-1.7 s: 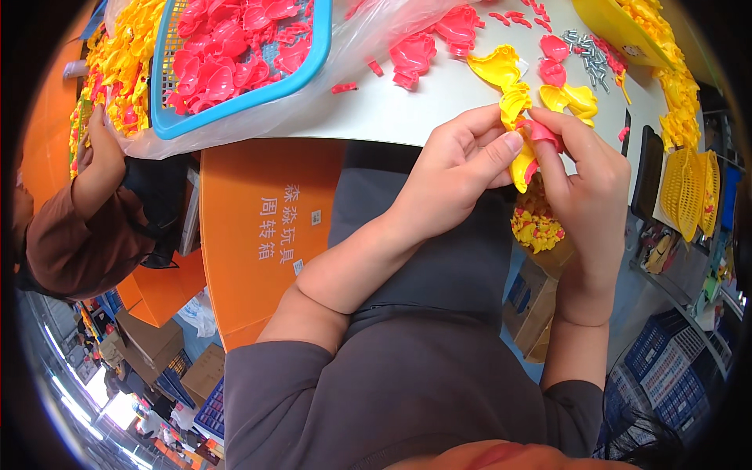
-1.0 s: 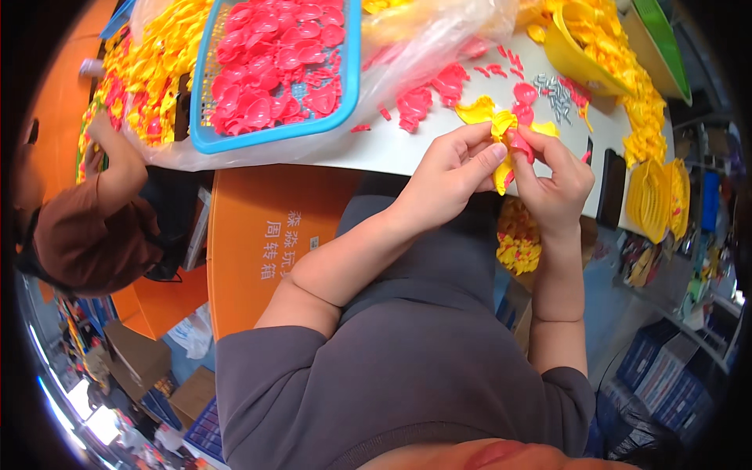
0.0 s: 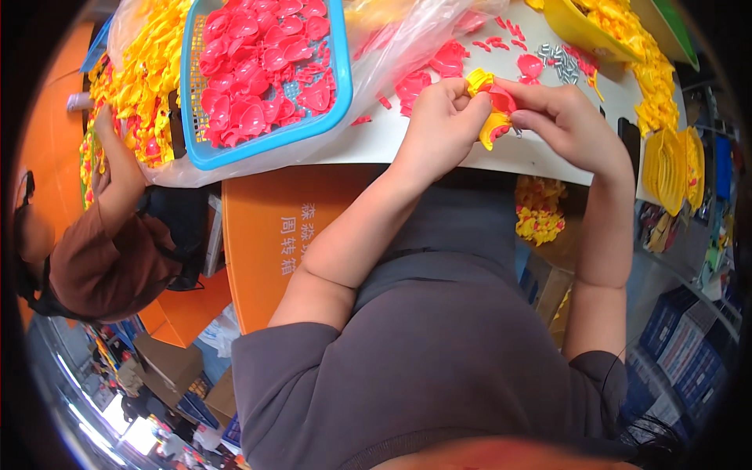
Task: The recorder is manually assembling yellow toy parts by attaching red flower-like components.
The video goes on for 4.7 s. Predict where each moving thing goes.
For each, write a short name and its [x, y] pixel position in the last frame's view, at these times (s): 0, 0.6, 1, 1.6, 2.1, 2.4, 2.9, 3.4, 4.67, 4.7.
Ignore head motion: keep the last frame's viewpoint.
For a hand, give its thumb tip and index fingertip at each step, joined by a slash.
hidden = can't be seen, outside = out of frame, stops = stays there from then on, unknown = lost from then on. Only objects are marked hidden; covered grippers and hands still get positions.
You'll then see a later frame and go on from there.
yellow toy shell half with red trim: [490, 115] [494, 129] [501, 121] [498, 115] [502, 115] [505, 121] [507, 121] [508, 118] [478, 143] [477, 145]
red cup-shaped plastic piece: [502, 100] [507, 117] [515, 102] [513, 99] [517, 100] [523, 110] [525, 107] [524, 102] [491, 139] [491, 140]
left hand: [490, 101]/[491, 104] [489, 103]/[505, 110] [492, 100]/[508, 106] [481, 90]/[504, 98] [488, 94]/[505, 99] [489, 100]/[508, 105] [492, 94]/[510, 99] [496, 94]/[511, 101] [500, 133]/[501, 125] [506, 142]/[505, 131]
right hand: [517, 120]/[496, 87] [522, 130]/[505, 100] [520, 106]/[524, 96] [515, 103]/[523, 95] [521, 104]/[529, 97] [526, 112]/[540, 111] [528, 109]/[541, 107] [523, 103]/[536, 102] [516, 151]/[502, 126] [515, 152]/[501, 128]

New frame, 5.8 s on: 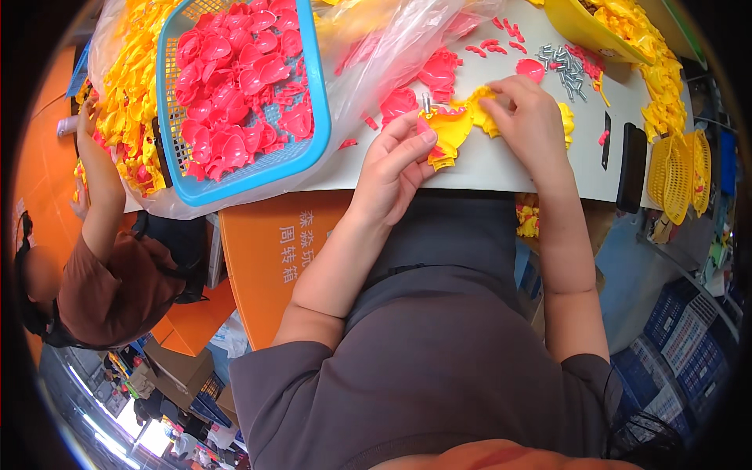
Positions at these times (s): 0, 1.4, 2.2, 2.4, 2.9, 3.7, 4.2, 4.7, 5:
yellow toy shell half with red trim: [448, 134] [476, 145] [492, 134] [502, 147] [478, 163] [486, 155] [651, 151] [664, 187] hidden
red cup-shaped plastic piece: [428, 136] [468, 157] [504, 147] [525, 151] [505, 158] [486, 141] [661, 153] hidden hidden
yellow toy shell half: [483, 110] [473, 115] [479, 106] [484, 118] [476, 138] [494, 122] [661, 136] hidden hidden
small metal pin: [425, 105] [486, 138] [508, 125] [519, 122] [486, 149] [446, 125] hidden hidden hidden
left hand: [431, 132]/[436, 111] [477, 169]/[464, 123] [483, 164]/[471, 119] [485, 168]/[471, 99] [466, 170]/[458, 128] [476, 157]/[464, 108] [499, 214]/[452, 81] [458, 186]/[439, 102] [269, 92]/[266, 70]
right hand: [494, 98]/[501, 81] [499, 151]/[494, 94] [470, 164]/[484, 94] [503, 166]/[500, 116] [476, 193]/[488, 117] [491, 176]/[506, 126] [648, 181]/[672, 173] [671, 194]/[676, 194] [689, 184]/[689, 183]

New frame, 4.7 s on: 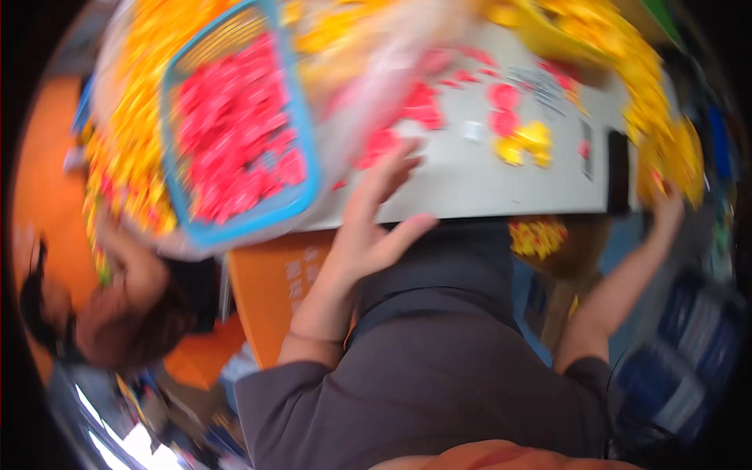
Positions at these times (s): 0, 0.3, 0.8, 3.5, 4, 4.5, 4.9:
yellow toy shell half: hidden hidden hidden [421, 178] [476, 141] [452, 161] [430, 159]
left hand: [435, 218]/[413, 142] [262, 147]/[258, 126] outside [426, 173]/[424, 161] [471, 165]/[456, 121] [452, 187]/[441, 113] [434, 180]/[419, 115]
right hand: [664, 190]/[669, 188] [679, 176]/[679, 175] [635, 145]/[633, 134] [700, 130]/[679, 107] [494, 146]/[487, 140] [478, 165]/[472, 171] [505, 118]/[510, 109]

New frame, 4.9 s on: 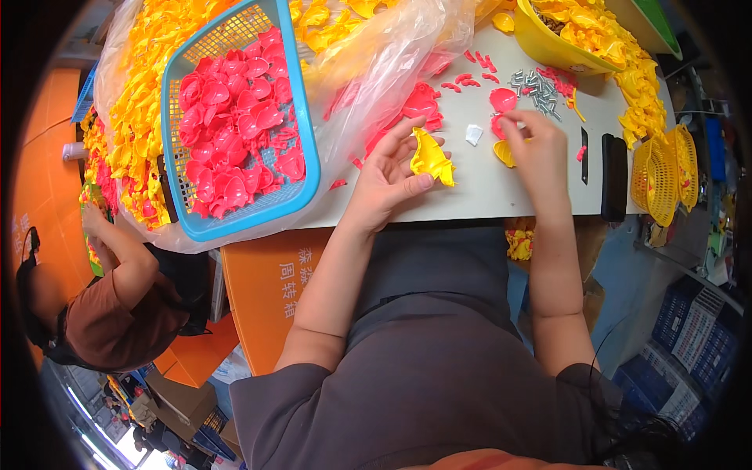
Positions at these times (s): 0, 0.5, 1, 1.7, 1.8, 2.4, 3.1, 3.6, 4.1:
yellow toy shell half: [431, 159] [434, 160] [428, 159] [437, 169] [445, 180] [444, 178] [450, 184] [453, 194] [446, 186]
small red ridged strip: [470, 83] [470, 83] [472, 83] [448, 136] [437, 153] [441, 153] [447, 159] [450, 171] [455, 165]
left hand: [435, 179]/[421, 116] [435, 174]/[422, 119] [434, 165]/[419, 121] [446, 168]/[438, 125] [448, 170]/[445, 139] [450, 165]/[450, 159] [455, 170]/[458, 165] [453, 178]/[458, 175] [443, 172]/[450, 167]
right hand: [504, 121]/[510, 113] [522, 82]/[525, 77] [488, 80]/[490, 75] [472, 138]/[471, 127] [463, 151]/[462, 140] [465, 159]/[464, 151] [475, 162]/[477, 159] [475, 176]/[481, 171] [513, 116]/[513, 102]

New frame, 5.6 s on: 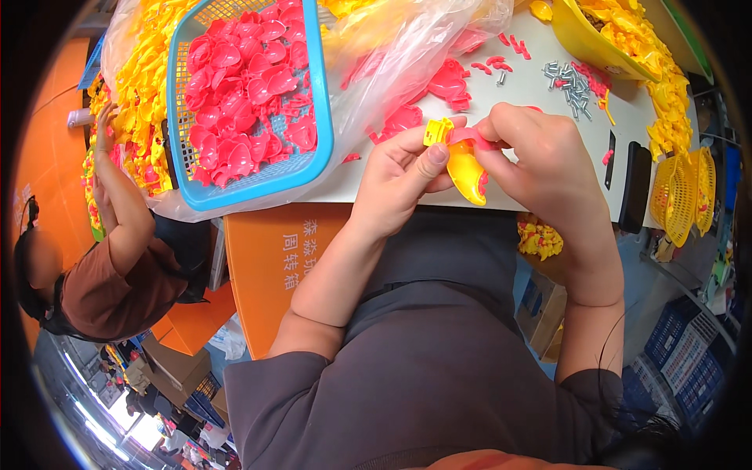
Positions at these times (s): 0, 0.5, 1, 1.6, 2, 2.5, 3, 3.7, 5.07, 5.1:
yellow toy shell half: [462, 166] [467, 170] [468, 161] [471, 181] [453, 174] [452, 173] [456, 181] [463, 194] [476, 176] [476, 176]
small red ridged strip: [483, 182] [481, 180] [481, 172] [491, 174] [465, 168] [469, 172] [475, 180] [478, 190] [492, 194] [492, 193]
red cup-shaped plastic piece: [469, 137] [476, 143] [471, 132] [473, 160] [431, 152] [439, 144] [447, 151] [451, 164] [480, 149] [480, 149]
small metal pin: [502, 78] [502, 78] [502, 78] [502, 78] [500, 81] [462, 143] [469, 155] [478, 161] hidden hidden
left hand: [443, 144]/[462, 129] [460, 143]/[459, 135] [460, 133]/[458, 132] [464, 153]/[476, 141] [445, 155]/[460, 138] [447, 150]/[451, 138] [456, 156]/[459, 142] [466, 169]/[465, 149] [475, 180]/[477, 143] [475, 180]/[477, 143]
right hand: [487, 141]/[495, 137] [497, 150]/[502, 138] [501, 145]/[486, 125] [500, 146]/[488, 131] [512, 84]/[504, 72] [485, 143]/[473, 135] [494, 155]/[486, 146] [488, 169]/[486, 165] [496, 147]/[512, 144] [497, 145]/[512, 142]

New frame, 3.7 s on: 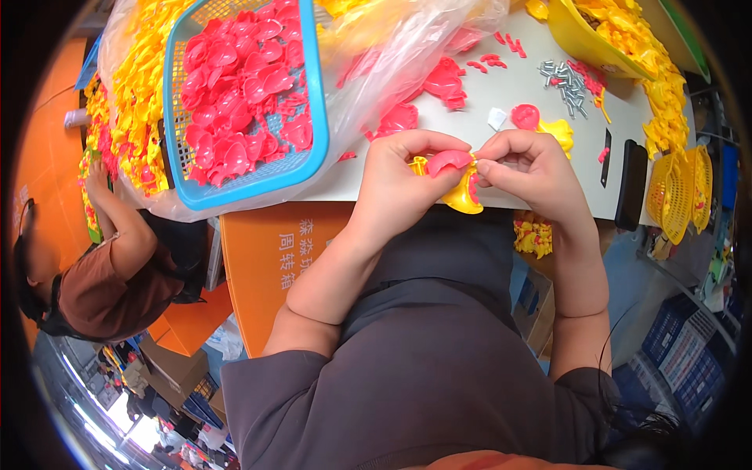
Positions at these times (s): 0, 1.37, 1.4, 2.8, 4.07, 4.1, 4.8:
yellow toy shell half: [459, 192] [473, 174] [473, 174] [462, 160] [464, 163] [464, 162] [463, 141]
small red ridged strip: [475, 188] [489, 191] [489, 191] [477, 173] [479, 180] [478, 179] [485, 151]
red cup-shaped plastic piece: [448, 162] [477, 147] [477, 147] [459, 134] [467, 135] [464, 134] [471, 106]
left hand: [463, 167]/[461, 147] [471, 177]/[473, 141] [471, 178]/[474, 141] [461, 151]/[461, 123] [461, 158]/[456, 125] [460, 157]/[455, 126] [452, 145]/[438, 113]
right hand: [485, 167]/[483, 163] [493, 144]/[509, 141] [493, 143]/[509, 139] [477, 142]/[469, 122] [482, 140]/[476, 125] [480, 139]/[473, 124] [493, 111]/[493, 93]

